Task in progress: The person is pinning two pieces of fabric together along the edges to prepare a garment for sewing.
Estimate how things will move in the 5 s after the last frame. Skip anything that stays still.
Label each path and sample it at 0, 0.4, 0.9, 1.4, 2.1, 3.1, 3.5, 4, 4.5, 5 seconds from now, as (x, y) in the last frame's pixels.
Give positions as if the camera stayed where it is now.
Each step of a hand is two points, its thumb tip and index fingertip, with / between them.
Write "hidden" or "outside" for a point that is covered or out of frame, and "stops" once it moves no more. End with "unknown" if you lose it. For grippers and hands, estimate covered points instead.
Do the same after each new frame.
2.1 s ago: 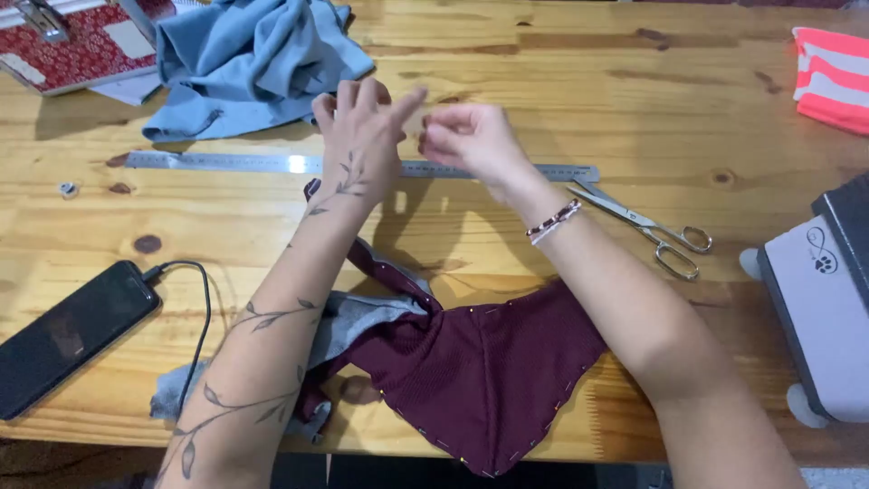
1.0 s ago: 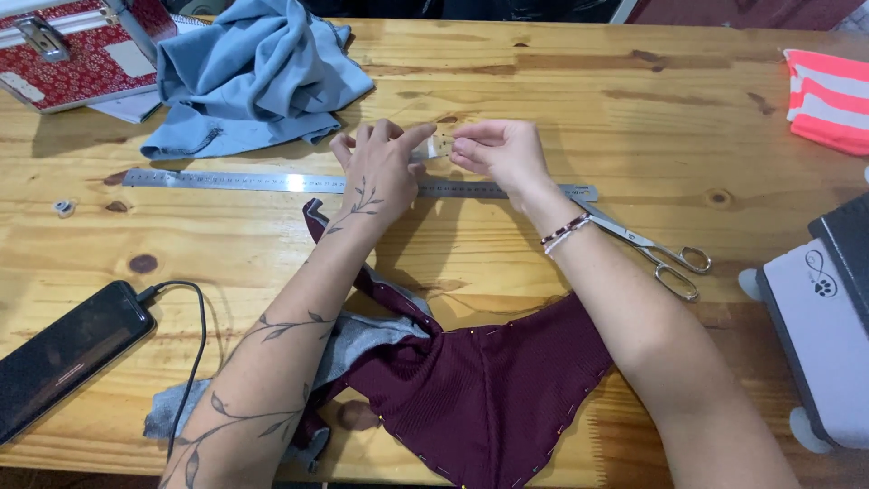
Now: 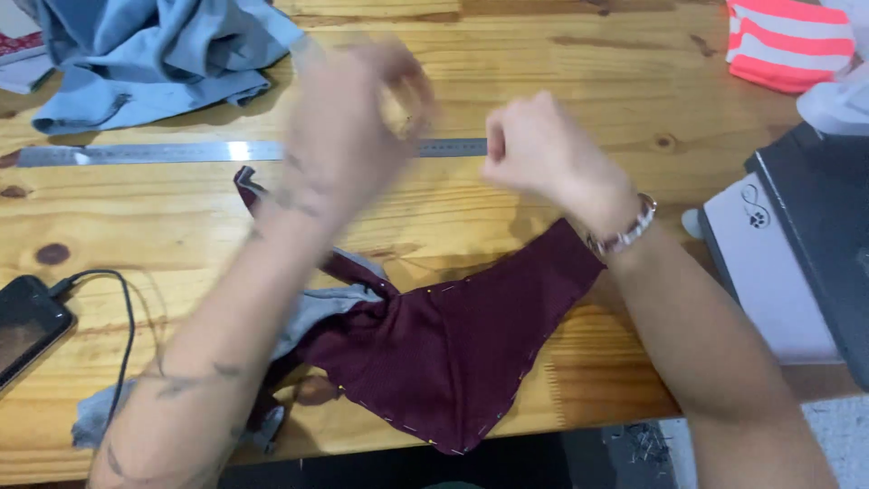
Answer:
maroon and gray pinned garment: (414, 346) (431, 342) (437, 363) (446, 357) (444, 365) (443, 364) (445, 364) (448, 363) (438, 370) (396, 367)
yellow-headed sewing pin: hidden (524, 214) (551, 258) (580, 278) (544, 281) (540, 277) (537, 279) (538, 286) hidden hidden
left hand: (413, 114)/(424, 106) (504, 270)/(495, 257) (525, 312)/(524, 286) (530, 299)/(535, 282) (528, 302)/(534, 260) (527, 297)/(533, 257) (521, 288)/(532, 283) (533, 291)/(542, 292) (539, 293)/(536, 299) (503, 338)/(506, 319)
right hand: (496, 161)/(493, 165) (536, 213)/(528, 214) (557, 267)/(562, 251) (589, 280)/(602, 278) (551, 287)/(564, 283) (541, 287)/(551, 287) (548, 284)/(568, 288) (543, 301)/(549, 293) (542, 236)/(527, 221) (429, 130)/(436, 122)

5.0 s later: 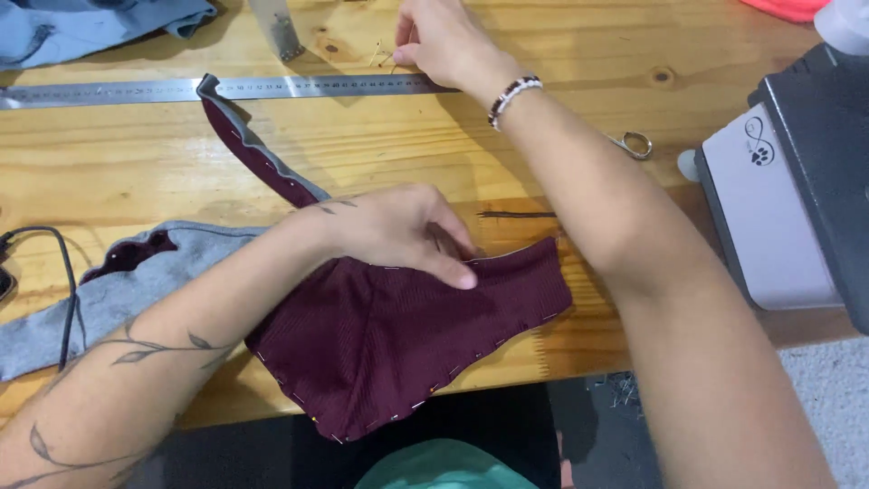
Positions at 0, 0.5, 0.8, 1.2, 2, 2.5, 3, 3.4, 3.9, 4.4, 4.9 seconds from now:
maroon and gray pinned garment: (364, 319) (374, 333) (373, 342) (380, 337) (391, 338) (395, 334) (399, 328) (397, 323) stops
green-headed sewing pin: (395, 64) hidden hidden hidden (576, 204) (577, 199) hidden hidden hidden hidden hidden
left hand: (471, 284)/(477, 266) (516, 270)/(523, 264) (516, 279)/(521, 264) (528, 256)/(530, 268) (542, 234)/(547, 244) (548, 247)/(551, 242) (552, 238)/(564, 243) (549, 241)/(549, 244) (549, 234)/(545, 236) stops
right hand: (395, 60)/(403, 50) (491, 76)/(459, 74) (544, 162)/(530, 158) (585, 189)/(577, 190) (593, 202)/(586, 206) (593, 203)/(589, 207) (587, 242)/(577, 223) (568, 235)/(565, 240) (560, 235)/(559, 237) (567, 236)/(558, 217) (564, 233)/(563, 231)

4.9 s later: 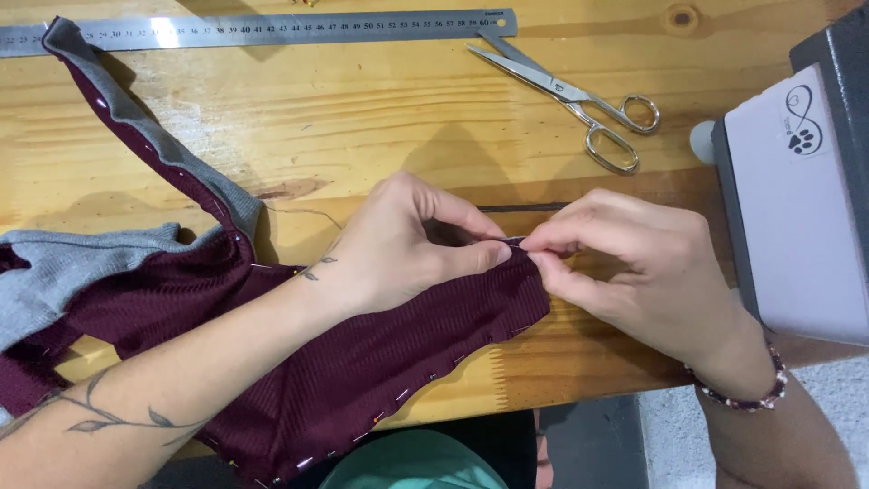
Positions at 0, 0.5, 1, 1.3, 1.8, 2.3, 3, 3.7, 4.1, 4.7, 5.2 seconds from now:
maroon and gray pinned garment: (310, 364) (310, 365) (306, 358) (298, 349) (297, 348) (296, 364) (346, 368) (246, 341) (256, 330) (250, 315) (252, 251)
green-headed sewing pin: hidden hidden (518, 250) (516, 256) (507, 281) (497, 300) hidden hidden hidden hidden hidden
left hand: (508, 251)/(511, 246) (507, 249)/(505, 242) (490, 264)/(507, 256) (479, 266)/(489, 260) (479, 303)/(501, 289) (487, 310)/(501, 299) (290, 296)/(333, 311) (39, 321)/(36, 265) (114, 333)/(124, 286) (20, 254)/(72, 242) (44, 150)/(31, 178)
right hand: (533, 251)/(531, 251) (518, 293)/(524, 265) (514, 266)/(526, 258) (519, 264)/(526, 263) (511, 298)/(517, 289) (495, 325)/(505, 307) (506, 282)/(489, 275) (494, 298)/(436, 286) (411, 212)/(407, 174) (269, 102)/outside (434, 132)/(463, 74)

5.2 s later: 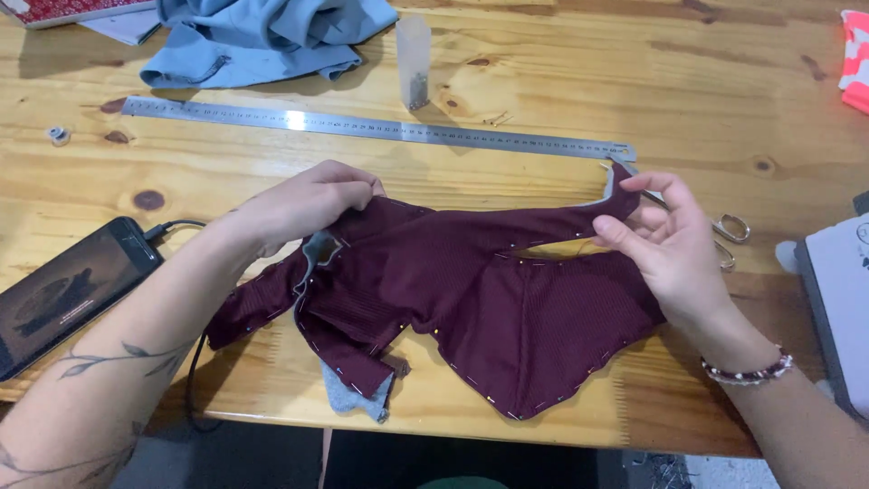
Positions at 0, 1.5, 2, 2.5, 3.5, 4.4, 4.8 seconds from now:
maroon and gray pinned garment: (462, 285) (465, 314) (472, 316) stops
red-headed sewing pin: hidden (488, 116) (488, 116) (488, 116) (488, 116) (489, 125) (505, 96)
left hand: (360, 202)/(357, 217) (472, 270)/(476, 262) (471, 265)/(471, 261) (473, 262)/(482, 258) (472, 268)/(470, 269) stops
right hand: (599, 224)/(623, 191) (484, 271)/(488, 260) (482, 263)/(483, 254) (483, 261)/(487, 255) (505, 132)/(506, 127) (498, 120)/(500, 123) (505, 105)/(505, 100)

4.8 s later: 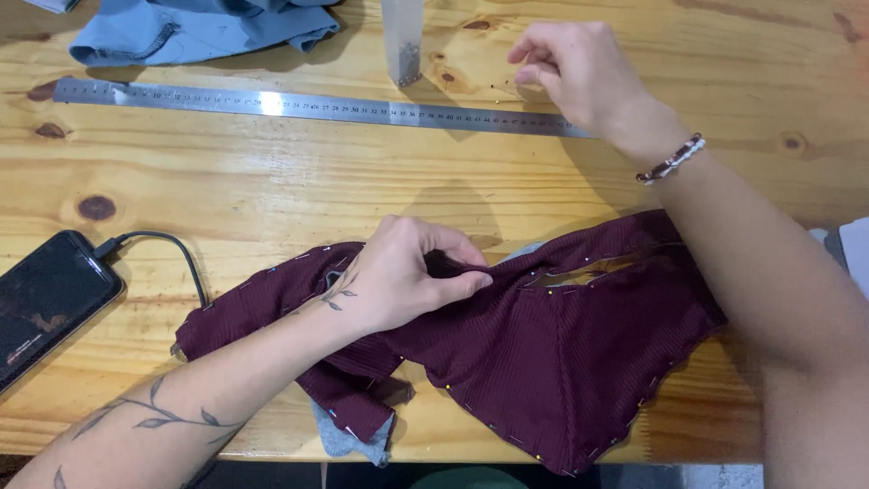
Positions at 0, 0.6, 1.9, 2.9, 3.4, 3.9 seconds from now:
maroon and gray pinned garment: (492, 333) (490, 330) (494, 327) (496, 327) (492, 327) (505, 344)
red-headed sewing pin: (517, 65) (502, 257) (504, 251) (503, 260) hidden hidden
left hand: (485, 279)/(483, 276) (483, 273)/(484, 270) (477, 271)/(482, 258) (486, 278)/(496, 267) (483, 278)/(493, 269) (529, 262)/(539, 266)
right hand: (514, 74)/(515, 68) (522, 264)/(506, 261) (510, 260)/(510, 253) (508, 248)/(509, 262) (520, 266)/(504, 222) (566, 264)/(564, 254)

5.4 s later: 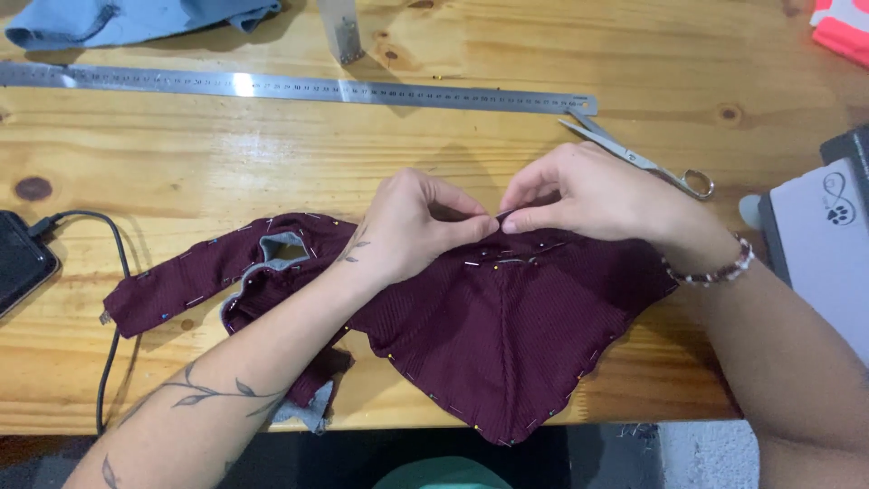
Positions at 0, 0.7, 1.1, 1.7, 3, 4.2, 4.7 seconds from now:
maroon and gray pinned garment: (441, 302) (442, 299) (443, 301) (444, 302) (443, 305) (416, 323) (418, 323)
dark-headed sewing pin: hidden (493, 90) (504, 226) (498, 223) (487, 250) hidden hidden
left hand: (486, 228)/(486, 218) (481, 231)/(483, 225) (484, 227)/(481, 214) (483, 228)/(478, 217) (474, 249)/(487, 237) (482, 248)/(492, 231) (504, 230)/(512, 243)
right hand: (509, 231)/(499, 224) (502, 82)/(506, 81) (514, 229)/(509, 223) (509, 228)/(510, 225) (504, 232)/(515, 200) (533, 252)/(517, 234) (545, 235)/(526, 223)

